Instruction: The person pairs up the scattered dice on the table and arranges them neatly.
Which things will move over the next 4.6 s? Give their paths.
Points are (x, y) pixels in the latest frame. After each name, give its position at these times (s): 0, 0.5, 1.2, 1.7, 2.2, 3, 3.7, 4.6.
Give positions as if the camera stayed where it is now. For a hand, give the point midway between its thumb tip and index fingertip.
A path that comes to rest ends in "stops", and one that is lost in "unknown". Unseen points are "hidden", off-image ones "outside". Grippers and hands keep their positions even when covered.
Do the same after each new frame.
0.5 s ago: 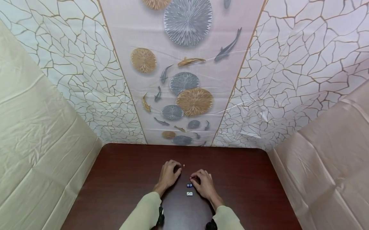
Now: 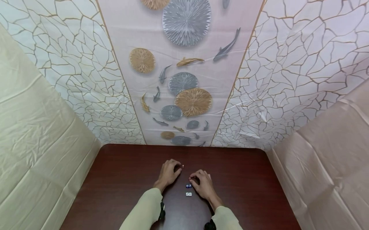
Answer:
small red die: (183, 166) (183, 166) (183, 166) (183, 170) (185, 177) (187, 178) stops
left hand: (185, 166) (187, 165) (187, 166) (187, 170) (189, 176) stops

